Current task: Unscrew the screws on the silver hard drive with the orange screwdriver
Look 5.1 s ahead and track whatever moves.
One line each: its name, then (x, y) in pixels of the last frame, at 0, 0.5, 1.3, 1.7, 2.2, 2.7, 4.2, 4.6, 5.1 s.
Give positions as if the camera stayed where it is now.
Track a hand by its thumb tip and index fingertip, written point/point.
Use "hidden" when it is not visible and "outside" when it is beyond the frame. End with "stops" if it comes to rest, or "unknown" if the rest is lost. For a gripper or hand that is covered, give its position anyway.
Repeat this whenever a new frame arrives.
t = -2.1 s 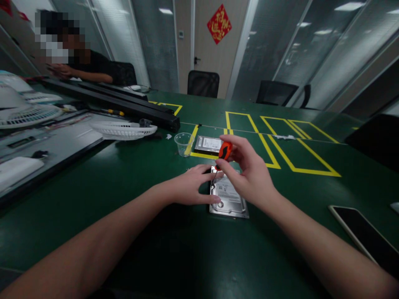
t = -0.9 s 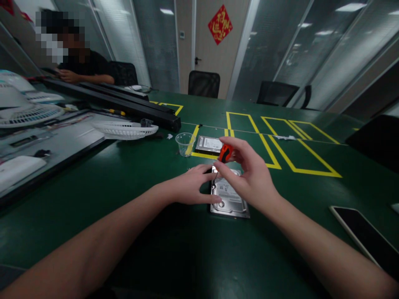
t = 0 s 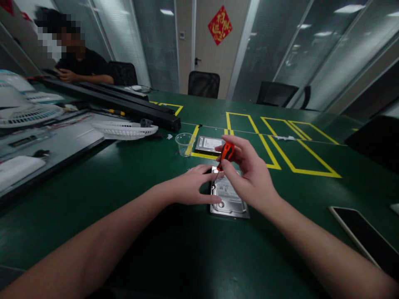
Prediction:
right hand: (222, 163)/(220, 137) (223, 162)/(227, 138) (223, 163)/(224, 141) (222, 161)/(223, 142) (221, 162)/(220, 144) (220, 162)/(226, 143) (222, 161)/(221, 141) (219, 162)/(219, 143) (221, 161)/(216, 142)

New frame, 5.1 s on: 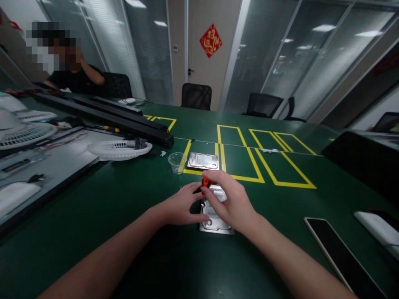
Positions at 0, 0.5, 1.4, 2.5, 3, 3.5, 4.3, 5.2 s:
right hand: (206, 190)/(200, 177) (208, 188)/(205, 174) (207, 187)/(203, 174) (208, 188)/(206, 175) (208, 186)/(206, 173) (207, 185)/(206, 176) (208, 184)/(208, 176) (207, 185)/(204, 172)

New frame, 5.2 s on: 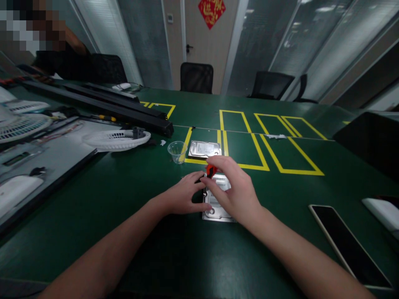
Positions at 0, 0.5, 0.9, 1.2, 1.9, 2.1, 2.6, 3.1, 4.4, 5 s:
right hand: (208, 177)/(205, 164) (206, 179)/(204, 166) (210, 176)/(208, 164) (212, 176)/(206, 162) (210, 176)/(209, 160) (211, 175)/(210, 160) (210, 173)/(208, 159) (209, 178)/(212, 160) (215, 177)/(215, 161) (214, 177)/(216, 159)

